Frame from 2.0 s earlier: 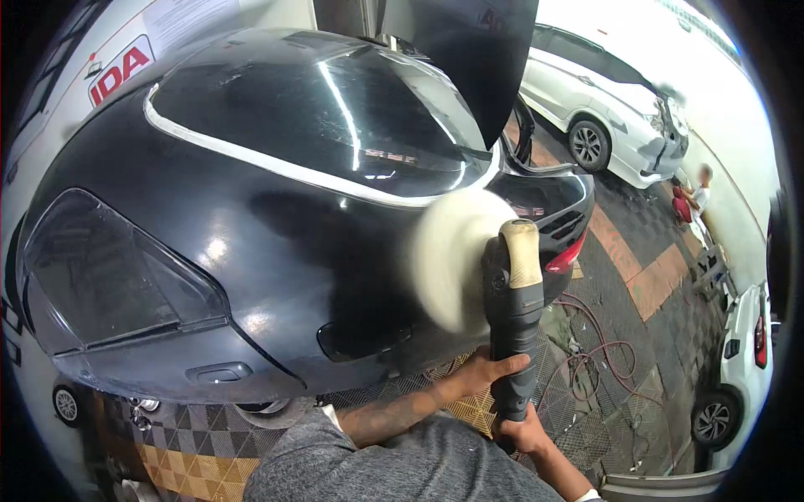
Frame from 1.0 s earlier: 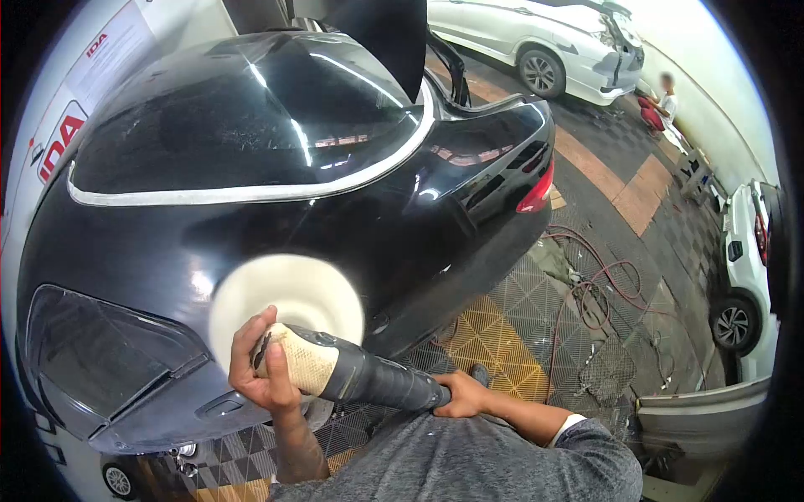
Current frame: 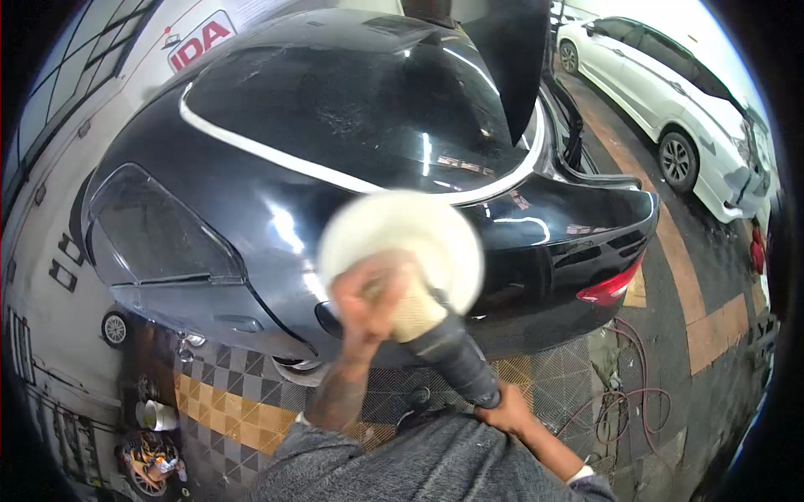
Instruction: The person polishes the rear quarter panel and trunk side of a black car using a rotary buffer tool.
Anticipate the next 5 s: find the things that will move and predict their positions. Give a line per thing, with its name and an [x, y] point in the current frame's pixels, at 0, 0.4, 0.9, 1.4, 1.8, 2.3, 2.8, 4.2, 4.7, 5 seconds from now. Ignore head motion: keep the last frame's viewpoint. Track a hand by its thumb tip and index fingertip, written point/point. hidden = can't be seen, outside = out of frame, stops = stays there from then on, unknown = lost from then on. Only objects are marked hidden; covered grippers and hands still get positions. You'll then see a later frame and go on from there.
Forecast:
rotary buffer with white pad: [415, 295] [363, 327] [462, 314] [326, 339] [393, 335] [456, 327] [365, 340] [392, 342] [465, 336] [523, 330]
left hand: [398, 278]/[403, 260] [312, 301]/[315, 282] [461, 295]/[465, 279] [278, 322]/[280, 307] [354, 322]/[361, 306] [458, 345]/[468, 313] [338, 329]/[347, 316] [384, 339]/[396, 323] [478, 331]/[491, 317] [560, 320]/[567, 307]
right hand: [477, 408]/[483, 386] [466, 423]/[464, 392] [504, 431]/[514, 419] [441, 427]/[445, 403] [463, 440]/[472, 419] [448, 441]/[463, 418] [417, 434]/[431, 408] [432, 424]/[445, 408] [473, 429]/[487, 421] [494, 423]/[504, 418]

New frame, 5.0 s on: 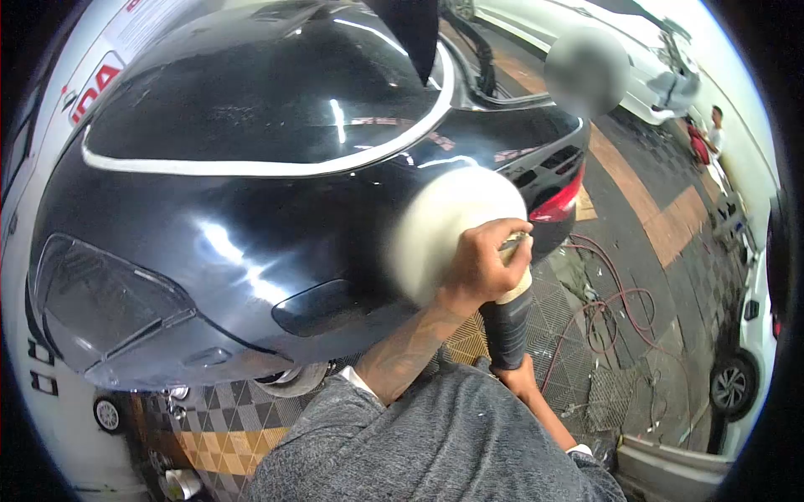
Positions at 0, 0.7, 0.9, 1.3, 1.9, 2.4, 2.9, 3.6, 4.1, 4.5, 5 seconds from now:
rotary buffer with white pad: [487, 266] [345, 323] [385, 304] [472, 260] [375, 320] [499, 260] [367, 320] [494, 265] [386, 312] [407, 304] [476, 260]
left hand: [525, 242]/[528, 228] [313, 317]/[318, 289] [363, 292]/[372, 265] [501, 237]/[503, 221] [351, 318]/[357, 289] [542, 246]/[542, 235] [362, 328]/[369, 309] [533, 253]/[532, 242] [375, 309]/[381, 289] [397, 298]/[405, 276] [512, 239]/[512, 226]
right hand: [491, 368]/[499, 360] [445, 384]/[449, 362] [468, 380]/[476, 362] [497, 369]/[505, 359] [462, 376]/[465, 359] [487, 364]/[492, 355] [417, 394]/[429, 377] [481, 378]/[488, 367] [447, 381]/[454, 365] [468, 382]/[474, 363] [491, 366]/[499, 357]

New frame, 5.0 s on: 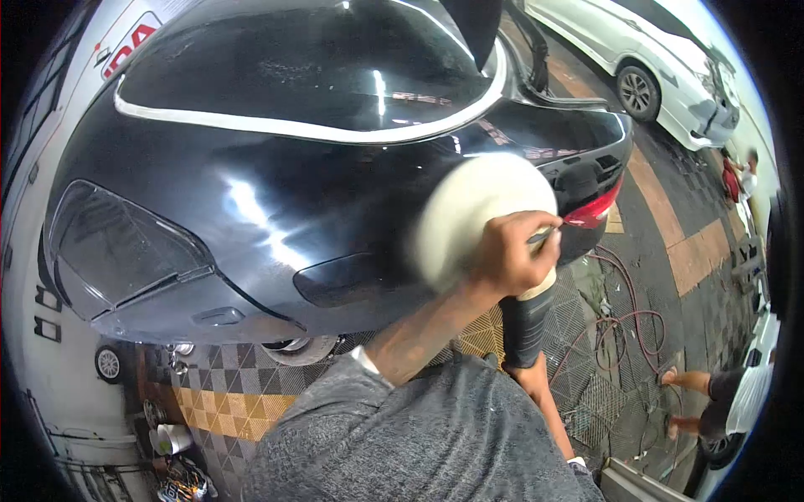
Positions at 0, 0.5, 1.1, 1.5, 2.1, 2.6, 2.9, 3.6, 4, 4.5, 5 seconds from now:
rotary buffer with white pad: [509, 254] [341, 303] [391, 294] [305, 317] [409, 287] [343, 304] [410, 275] [409, 282] [523, 248] [424, 289] [512, 267]
left hand: [551, 236]/[553, 223] [294, 303]/[301, 274] [347, 286]/[349, 263] [249, 317]/[249, 295] [377, 279]/[382, 254] [286, 303]/[291, 280] [366, 253]/[378, 230] [376, 265]/[389, 238] [559, 223]/[562, 209] [401, 279]/[402, 249] [536, 248]/[538, 227]
right hand: [504, 363]/[513, 355] [456, 369]/[460, 346] [489, 378]/[499, 363] [444, 380]/[441, 350] [501, 387]/[512, 368] [471, 381]/[482, 354] [499, 373]/[503, 348] [489, 378]/[491, 353] [535, 371]/[543, 361] [513, 357]/[511, 334] [544, 358]/[545, 345]

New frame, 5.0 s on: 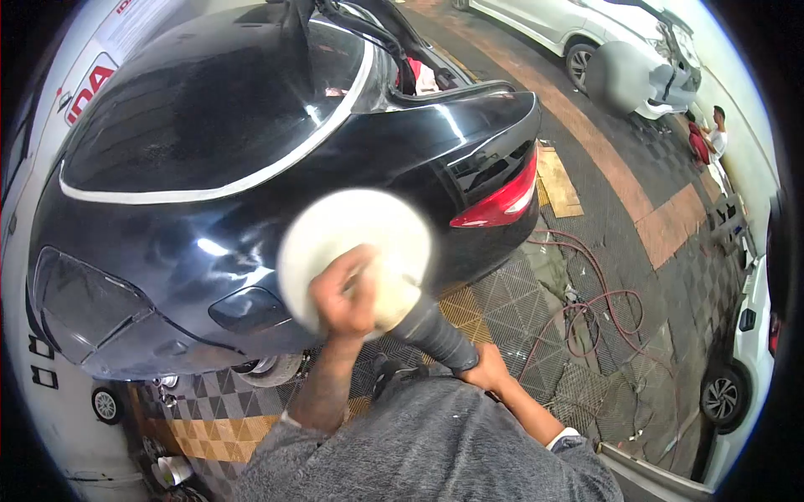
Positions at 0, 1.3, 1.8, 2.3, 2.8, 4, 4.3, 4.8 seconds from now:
rotary buffer with white pad: [383, 286] [356, 302] [351, 304] [268, 349] [332, 318] [310, 318] [265, 338] [361, 291]
left hand: [366, 273]/[373, 250] [346, 307]/[350, 289] [344, 312]/[348, 295] [234, 360]/[237, 342] [311, 332]/[316, 318] [281, 329]/[285, 311] [225, 344]/[226, 323] [334, 284]/[344, 265]
right hand: [455, 370]/[461, 355] [415, 380]/[420, 362] [389, 384]/[395, 370] [355, 392]/[355, 374] [377, 391]/[383, 373] [377, 384]/[381, 367] [365, 385]/[364, 365] [422, 378]/[429, 363]

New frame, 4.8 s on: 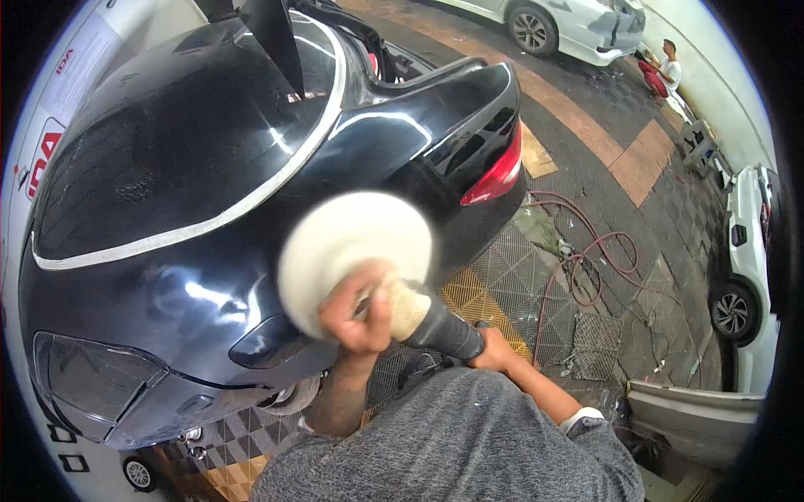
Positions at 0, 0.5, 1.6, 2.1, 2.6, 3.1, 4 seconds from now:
rotary buffer with white pad: [389, 291] [402, 281] [341, 333] [453, 233] [490, 207] [504, 194] [465, 235]
left hand: [376, 290]/[380, 267] [412, 273]/[415, 253] [299, 343]/[300, 312] [454, 206]/[452, 182] [515, 173]/[510, 156] [541, 150]/[536, 139] [493, 209]/[488, 188]
right hand: [464, 362]/[465, 345] [461, 362]/[464, 345] [451, 381]/[448, 353] [522, 309]/[519, 293] [543, 286]/[537, 272] [547, 283]/[544, 274] [526, 289]/[522, 277]

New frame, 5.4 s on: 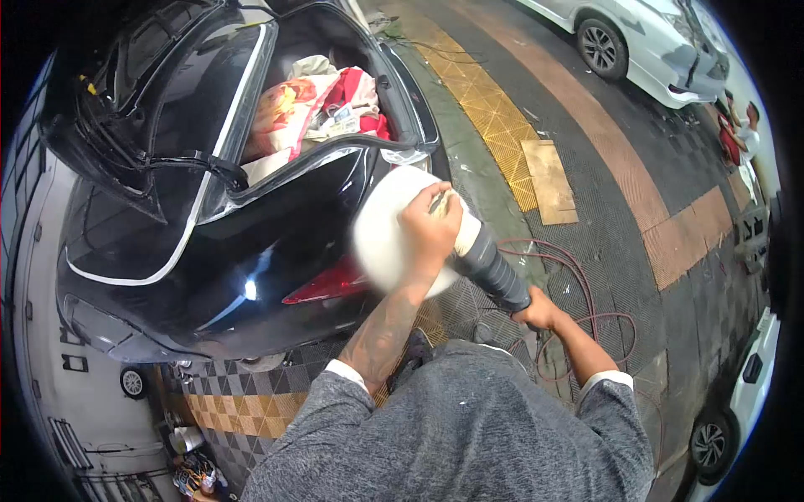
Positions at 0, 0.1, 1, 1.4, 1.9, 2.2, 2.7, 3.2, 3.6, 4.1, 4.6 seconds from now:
rotary buffer with white pad: [442, 238] [439, 250] [445, 225] [450, 210] [442, 210] [406, 283] [399, 277] [323, 310] [272, 337] [253, 349] [304, 317]
left hand: [452, 199]/[446, 191] [451, 210]/[445, 202] [462, 185]/[456, 176] [472, 165]/[467, 158] [464, 164]/[459, 157] [409, 259]/[400, 243] [399, 274]/[388, 257] [291, 334]/[283, 321] [234, 356]/[230, 344] [216, 361]/[215, 350] [269, 350]/[262, 334]
right hand: [514, 321]/[519, 313] [511, 326]/[514, 317] [492, 322]/[495, 319] [486, 314]/[490, 316] [486, 315]/[487, 308] [486, 346]/[490, 331] [476, 347]/[478, 332] [411, 363]/[422, 346] [359, 384]/[364, 363] [344, 390]/[349, 371] [355, 388]/[366, 372]

